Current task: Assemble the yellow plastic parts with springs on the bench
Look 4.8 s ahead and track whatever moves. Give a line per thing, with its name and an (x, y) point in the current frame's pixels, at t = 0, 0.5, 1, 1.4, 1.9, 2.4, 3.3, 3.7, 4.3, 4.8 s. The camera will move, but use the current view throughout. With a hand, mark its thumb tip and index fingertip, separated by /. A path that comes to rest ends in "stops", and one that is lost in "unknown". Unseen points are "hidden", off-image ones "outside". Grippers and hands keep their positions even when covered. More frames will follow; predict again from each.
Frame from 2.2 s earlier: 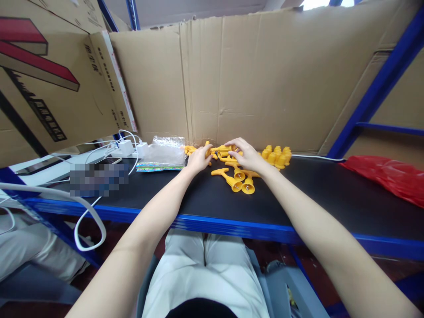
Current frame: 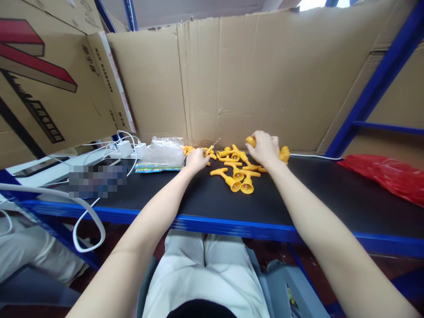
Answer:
yellow plastic bell-shaped part: (251, 141) (300, 141) (286, 162) stops
yellow plastic bell-shaped part: (234, 185) (234, 185) (234, 185) (234, 185) (234, 185) (234, 185) (236, 159) (239, 162) (236, 155) (236, 157)
yellow plastic T-shaped handle: (219, 171) (219, 171) (219, 171) (219, 171) (219, 171) (220, 171) (219, 151) (219, 149) (220, 156) (219, 157)
left hand: (208, 157)/(208, 157) (206, 155)/(203, 149) (203, 161)/(205, 155) (201, 163)/(204, 152) (204, 160)/(206, 156) (216, 176)/(223, 173) (218, 157)/(221, 153) (218, 156)/(222, 151) (220, 160)/(220, 156) (218, 160)/(218, 156)
right hand: (250, 143)/(251, 140) (296, 144)/(300, 140) (282, 158)/(286, 157) (286, 161)/(293, 156) (267, 149)/(271, 147) (235, 165)/(239, 171) (229, 147)/(227, 163) (228, 154)/(228, 164) (235, 157)/(231, 154) (232, 159)/(231, 155)

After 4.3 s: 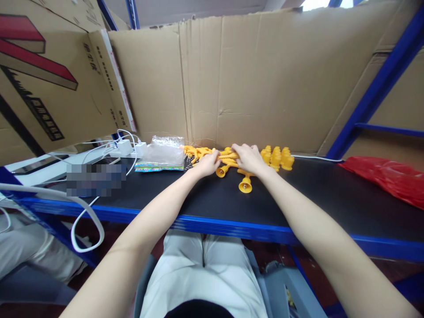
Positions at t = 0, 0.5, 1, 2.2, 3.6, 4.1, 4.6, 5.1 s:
yellow plastic bell-shaped part: (236, 155) (236, 158) (232, 155) (238, 152) hidden hidden (292, 167) (293, 166)
yellow plastic T-shaped handle: (220, 156) (219, 157) (218, 154) (204, 155) hidden hidden hidden hidden
yellow plastic bell-shaped part: (221, 171) (221, 171) (221, 171) (221, 171) (221, 171) (221, 171) (224, 173) (224, 162)
yellow plastic T-shaped handle: (232, 164) (232, 164) (232, 164) (232, 164) (232, 164) (232, 164) (232, 164) (226, 155)
left hand: (220, 160)/(220, 157) (218, 160)/(218, 156) (214, 156)/(217, 153) (202, 160)/(202, 153) (208, 164)/(206, 153) (213, 161)/(214, 152) (226, 170)/(229, 168) (229, 167)/(227, 162)

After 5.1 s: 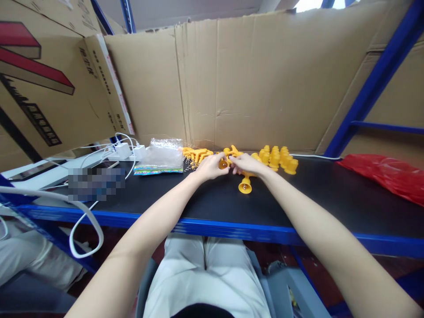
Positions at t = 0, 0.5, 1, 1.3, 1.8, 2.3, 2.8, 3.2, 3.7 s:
yellow plastic bell-shaped part: (223, 163) (231, 155) (234, 155) (233, 155) (230, 153) (230, 155) (229, 159) hidden hidden
yellow plastic T-shaped handle: (225, 156) (218, 147) (213, 147) (215, 152) (216, 151) (217, 154) (215, 158) (207, 155) hidden
yellow plastic bell-shaped part: hidden hidden hidden hidden hidden hidden hidden (253, 157) (245, 161)
left hand: (229, 168)/(226, 163) (220, 158)/(223, 149) (214, 155)/(218, 151) (214, 157)/(218, 154) (213, 153)/(216, 142) (215, 157)/(214, 149) (213, 160)/(212, 157) (203, 155)/(205, 152) (202, 158)/(203, 153)
right hand: (229, 157)/(232, 168) (226, 156)/(228, 159) (228, 159)/(227, 154) (230, 157)/(230, 156) (229, 156)/(227, 153) (230, 157)/(228, 158) (229, 162)/(230, 161) (247, 156)/(250, 156) (237, 157)/(241, 163)

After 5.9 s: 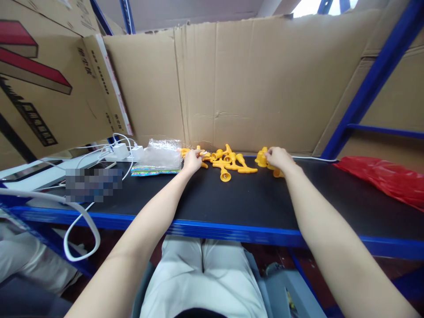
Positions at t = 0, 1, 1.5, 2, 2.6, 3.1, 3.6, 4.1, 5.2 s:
yellow plastic bell-shaped part: (225, 175) (225, 175) (225, 175) (225, 175) (227, 177) (231, 158) stops
yellow plastic T-shaped handle: (221, 163) (221, 163) (221, 163) (221, 163) (220, 166) (220, 150) (211, 150) (216, 158) (219, 161)
left hand: (203, 156)/(205, 154) (202, 156)/(204, 150) (202, 158)/(207, 152) (204, 166)/(206, 157) (211, 165)/(211, 161) (210, 165)/(209, 156) (213, 156)/(215, 149) (216, 161)/(217, 158) (219, 166)/(216, 165)

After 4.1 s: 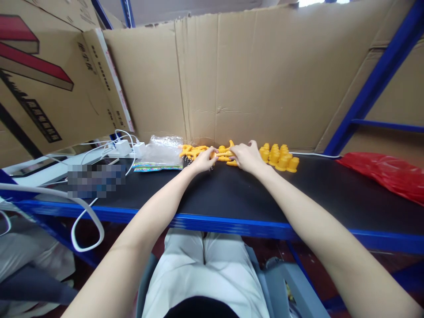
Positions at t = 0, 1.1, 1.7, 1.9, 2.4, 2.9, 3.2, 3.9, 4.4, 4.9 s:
yellow plastic bell-shaped part: (233, 154) (233, 152) (242, 150) (256, 141) (270, 163) (271, 164) hidden hidden hidden hidden
yellow plastic T-shaped handle: (218, 155) (221, 157) (215, 156) (208, 152) hidden hidden hidden hidden hidden hidden
yellow plastic bell-shaped part: (242, 155) (242, 155) (242, 155) (242, 155) (242, 155) (242, 155) (242, 155) (242, 156) (244, 138) (243, 145)
yellow plastic T-shaped handle: (248, 166) (248, 166) (248, 166) (248, 166) (248, 166) (248, 166) (248, 166) (244, 166) (245, 156) (223, 150)
left hand: (218, 158)/(219, 155) (221, 162)/(217, 161) (215, 160)/(215, 158) (206, 157)/(207, 156) (202, 155)/(205, 153) (208, 156)/(206, 145) (206, 161)/(208, 147) (213, 162)/(210, 160) (214, 156)/(213, 154) (226, 159)/(226, 152)
right hand: (232, 155)/(231, 155) (232, 153)/(229, 152) (245, 151)/(240, 148) (253, 144)/(257, 142) (268, 162)/(272, 156) (265, 154)/(265, 150) (244, 157)/(246, 157) (243, 162)/(246, 160) (243, 150)/(247, 146) (226, 152)/(228, 150)

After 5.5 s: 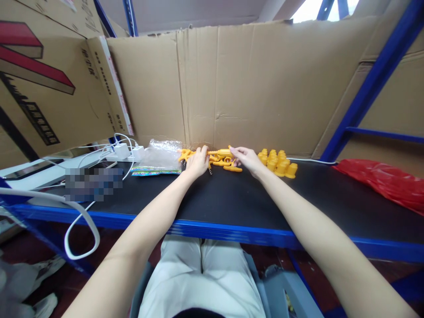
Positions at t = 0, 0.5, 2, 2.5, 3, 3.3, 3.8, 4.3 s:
yellow plastic bell-shaped part: (234, 154) (235, 154) (259, 165) (260, 165) (260, 165) hidden hidden hidden
yellow plastic T-shaped handle: (214, 153) (214, 155) (199, 148) hidden hidden hidden hidden hidden
yellow plastic bell with T-handle: (232, 163) (232, 163) (232, 163) (232, 163) (234, 166) (239, 165) (241, 148) (227, 157)
left hand: (209, 156)/(209, 151) (209, 159)/(209, 156) (203, 161)/(205, 151) (206, 163)/(206, 154) (208, 162)/(207, 156) (210, 158)/(210, 152) (227, 162)/(227, 156) (215, 161)/(216, 155)
right hand: (229, 148)/(229, 154) (235, 160)/(231, 152) (256, 160)/(259, 156) (227, 171)/(227, 168) (234, 166)/(235, 166) (238, 167)/(243, 160) (230, 154)/(230, 151) (229, 151)/(231, 152)

